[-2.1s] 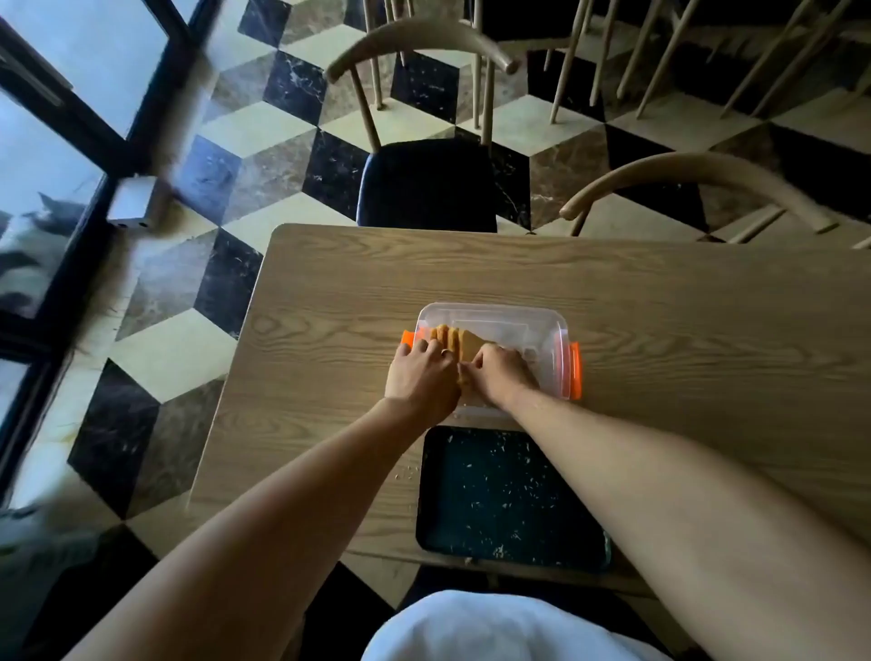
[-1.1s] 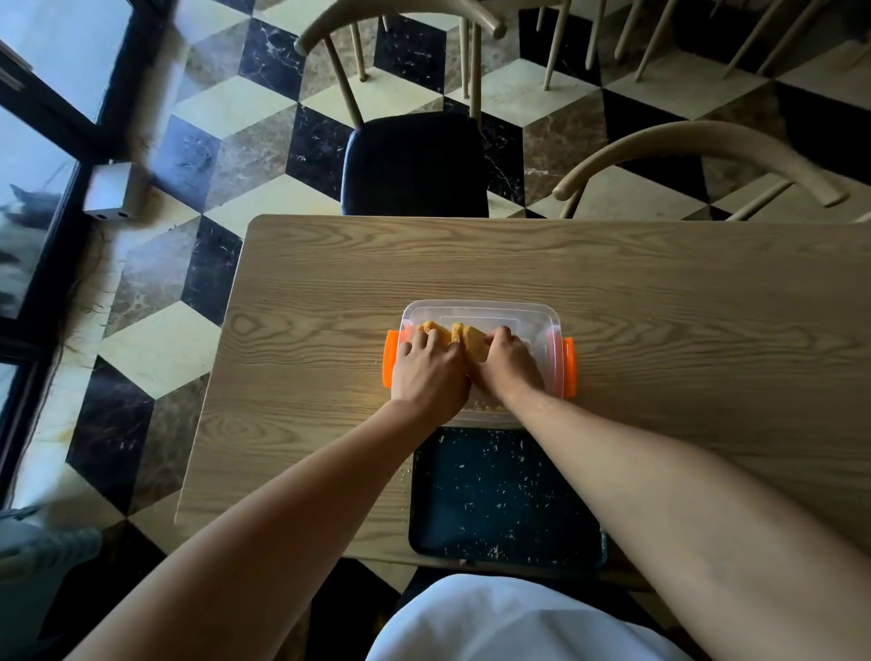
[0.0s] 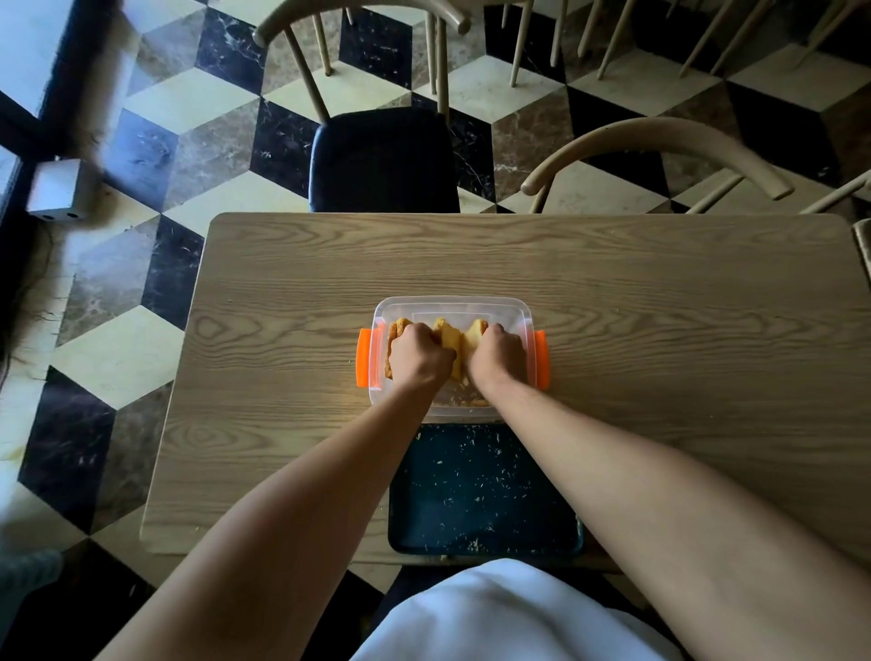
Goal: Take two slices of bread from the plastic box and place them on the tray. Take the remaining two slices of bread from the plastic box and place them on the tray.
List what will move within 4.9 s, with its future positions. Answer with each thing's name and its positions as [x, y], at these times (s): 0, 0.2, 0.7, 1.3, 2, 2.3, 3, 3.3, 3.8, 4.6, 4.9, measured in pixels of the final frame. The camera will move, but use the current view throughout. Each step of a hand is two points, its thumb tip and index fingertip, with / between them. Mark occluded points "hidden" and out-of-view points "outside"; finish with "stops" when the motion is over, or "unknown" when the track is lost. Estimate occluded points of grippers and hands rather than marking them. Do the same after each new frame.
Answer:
slice of bread: [448, 343] [449, 341] [430, 364] [437, 491] [444, 441] stops
slice of bread: [474, 339] [474, 334] [511, 356] [546, 479] [535, 444] [529, 453] stops
slice of bread: hidden hidden hidden [401, 358] [401, 358] [401, 358] [397, 335] [403, 337] [417, 349] stops
slice of bread: hidden hidden hidden [419, 352] [419, 352] [419, 352] [417, 333] [431, 335] [457, 341] [455, 347] [462, 350]
left hand: [443, 361]/[442, 359] [443, 355]/[443, 354] [421, 374]/[414, 374] [424, 499]/[421, 482] [434, 452]/[430, 445] [421, 424]/[430, 429] [414, 360]/[429, 343] [417, 354]/[422, 335] [423, 365]/[426, 348] [431, 377]/[427, 364] [440, 361]/[438, 363]
right hand: [488, 335]/[485, 343] [481, 343]/[490, 335] [521, 364]/[532, 369] [555, 481]/[576, 464] [550, 444]/[571, 428] [500, 409]/[501, 414] [399, 342]/[428, 338] [408, 337]/[444, 331] [457, 322]/[461, 337] [466, 319]/[464, 331] [462, 336]/[471, 336]

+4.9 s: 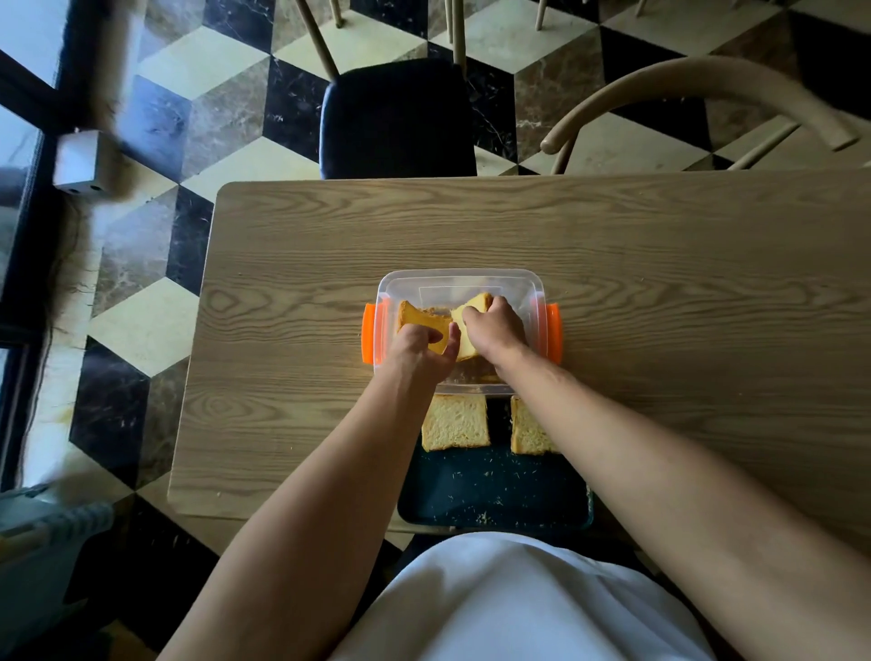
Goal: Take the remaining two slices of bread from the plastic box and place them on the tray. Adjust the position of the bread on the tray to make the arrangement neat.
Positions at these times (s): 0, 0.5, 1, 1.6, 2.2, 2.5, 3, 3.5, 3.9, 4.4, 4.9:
slice of bread: [423, 328] [424, 328] [429, 315] [423, 479] [443, 490] [440, 495] stops
slice of bread: [471, 324] [467, 329] [485, 319] [554, 494] [535, 499] [534, 501] [529, 511] stops
left hand: [447, 336]/[446, 337] [440, 313]/[437, 333] [416, 327]/[414, 326] [412, 485]/[415, 463] [434, 483]/[429, 495] [423, 482]/[406, 505] [420, 437]/[413, 452] [427, 439]/[417, 447] [429, 435]/[423, 446] [431, 434]/[415, 429] [431, 453]/[430, 419]
right hand: [470, 310]/[481, 309] [466, 325]/[482, 311] [492, 316]/[504, 305] [566, 484]/[569, 462] [548, 487]/[568, 464] [561, 481]/[584, 457] [474, 436]/[484, 409] [462, 429]/[477, 414] stops

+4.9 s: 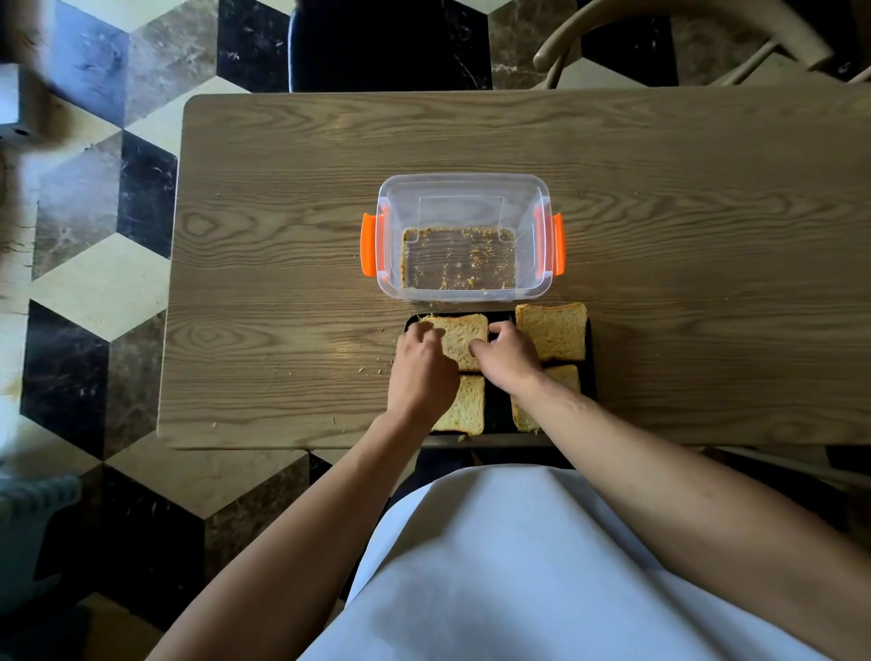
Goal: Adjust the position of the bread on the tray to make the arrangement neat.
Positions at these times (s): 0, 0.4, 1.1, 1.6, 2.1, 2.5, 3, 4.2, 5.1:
slice of bread: [455, 405] [455, 405] [455, 405] [448, 404] [448, 402] [444, 402] [445, 400] [432, 397] [432, 397]
left hand: [441, 363]/[436, 333] [432, 382]/[440, 344] [424, 378]/[432, 350] [416, 417]/[412, 386] [411, 418]/[423, 381] [407, 420]/[418, 383] [411, 414]/[418, 379] [516, 362]/[535, 356] [520, 362]/[533, 351]
right hand: [471, 337]/[485, 330] [460, 335]/[479, 328] [469, 343]/[482, 336] [476, 402]/[485, 392] [476, 387]/[486, 390] [468, 390]/[470, 385] [470, 389]/[475, 376] [566, 346]/[585, 332] [566, 358]/[580, 339]

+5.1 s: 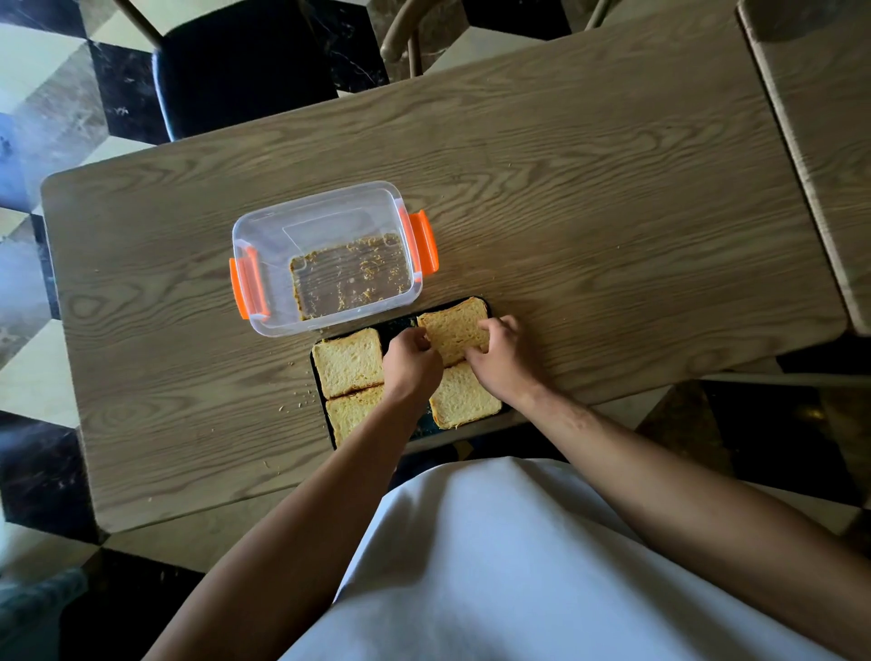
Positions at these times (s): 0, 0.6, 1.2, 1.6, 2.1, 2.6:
left hand: [425, 364]/[440, 348] [418, 406]/[430, 391] [439, 405]/[456, 393] [442, 402]/[451, 385] [431, 361]/[425, 325] [427, 375]/[430, 344]
right hand: [470, 348]/[484, 323] [470, 387]/[482, 366] [474, 399]/[485, 367] [478, 392]/[489, 365] [484, 385]/[476, 347] [486, 385]/[482, 354]

